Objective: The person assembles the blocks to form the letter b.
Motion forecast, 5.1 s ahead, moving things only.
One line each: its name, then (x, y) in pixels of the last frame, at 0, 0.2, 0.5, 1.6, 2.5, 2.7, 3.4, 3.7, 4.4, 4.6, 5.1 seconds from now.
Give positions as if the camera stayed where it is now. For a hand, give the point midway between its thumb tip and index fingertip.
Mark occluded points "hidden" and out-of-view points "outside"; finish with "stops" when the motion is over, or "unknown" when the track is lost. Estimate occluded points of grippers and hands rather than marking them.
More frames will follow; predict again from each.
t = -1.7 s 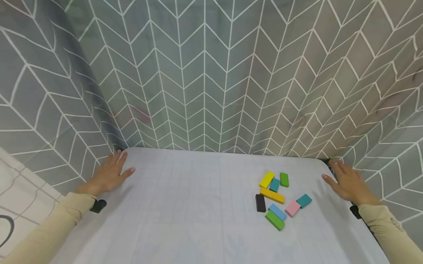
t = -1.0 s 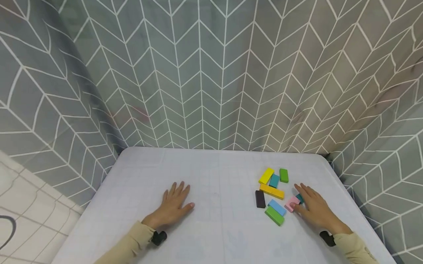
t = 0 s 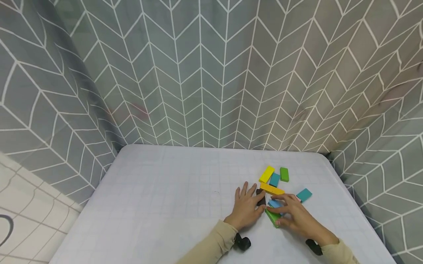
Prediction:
dark brown block: (260, 197) (261, 198) (258, 200) (231, 195) (225, 192) stops
long green block: (273, 218) (273, 219) (271, 219) (237, 212) (227, 208) stops
left hand: (265, 201) (265, 201) (259, 201) (230, 196) (224, 194) (223, 193) (223, 193) (223, 193) (223, 191) (223, 191) (228, 203)
right hand: (269, 219) (268, 220) (267, 221) (233, 214) (222, 209) (227, 208) (229, 212) (228, 213) (230, 208) (248, 188) (266, 177)

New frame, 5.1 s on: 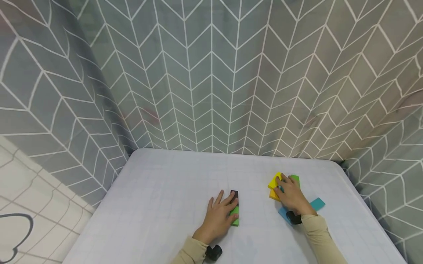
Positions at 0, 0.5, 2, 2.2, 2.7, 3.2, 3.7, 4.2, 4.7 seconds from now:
yellow block: (275, 180) (261, 173) (233, 181) stops
long orange block: (274, 195) (274, 195) (274, 195) (274, 195) (274, 195) (280, 196) (259, 191) (255, 184) (247, 167)
right hand: (276, 184) (262, 176) (232, 185) (233, 185) (258, 183) (283, 198) (263, 193) (257, 187) (248, 170)

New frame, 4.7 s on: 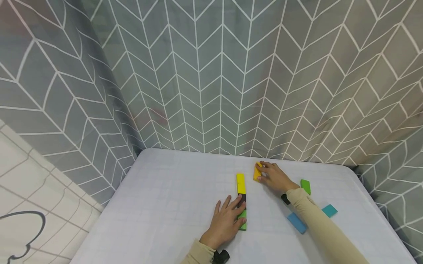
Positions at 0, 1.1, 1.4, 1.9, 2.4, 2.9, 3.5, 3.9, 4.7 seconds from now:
long orange block: (258, 171) (240, 164) stops
teal block: hidden hidden hidden hidden hidden hidden (299, 195) (293, 195) (272, 189)
right hand: (256, 173) (239, 164) (238, 165) (238, 166) (239, 166) (266, 177) (293, 193) (290, 191) (275, 191)

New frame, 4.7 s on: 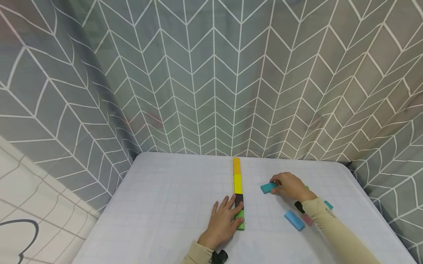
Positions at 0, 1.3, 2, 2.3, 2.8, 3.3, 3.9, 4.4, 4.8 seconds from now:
teal block: (268, 188) (250, 184) stops
short green block: (301, 186) (301, 186) (301, 186) (301, 186) (305, 194) (299, 191) (280, 187) (268, 186) (266, 185)
right hand: (271, 190) (252, 186) (251, 187) (259, 184) (303, 188) (300, 193) (279, 190) (267, 188) (264, 188)

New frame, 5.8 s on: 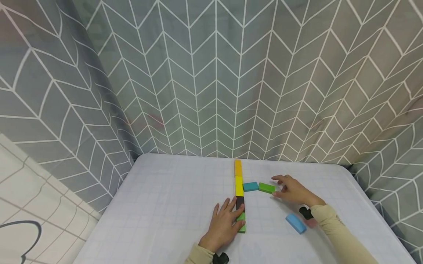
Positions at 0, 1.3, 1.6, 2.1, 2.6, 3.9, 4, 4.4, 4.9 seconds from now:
light blue block: (296, 224) (290, 215) (287, 210) (282, 203) (280, 201) stops
right hand: (272, 188) (288, 217) (285, 213) (280, 205) (277, 203) (317, 224) (318, 224) (318, 221) (308, 223)

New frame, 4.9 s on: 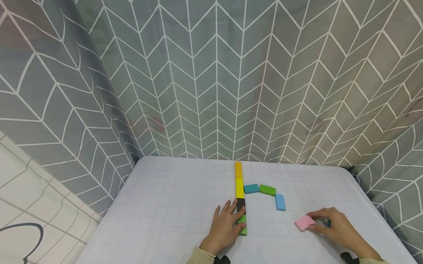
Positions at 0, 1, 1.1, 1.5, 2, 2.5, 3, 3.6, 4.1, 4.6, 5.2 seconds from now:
pink block: (305, 223) (268, 225) (265, 225) (256, 225) stops
teal block: (330, 223) (330, 223) (330, 223) (330, 223) (330, 223) (338, 224) (341, 224) (311, 222) (303, 219) (279, 216) (273, 214)
right hand: (309, 225) (271, 227) (268, 227) (259, 227) (259, 227) (313, 206) (339, 223) (309, 222) (305, 223) (281, 221) (272, 221)

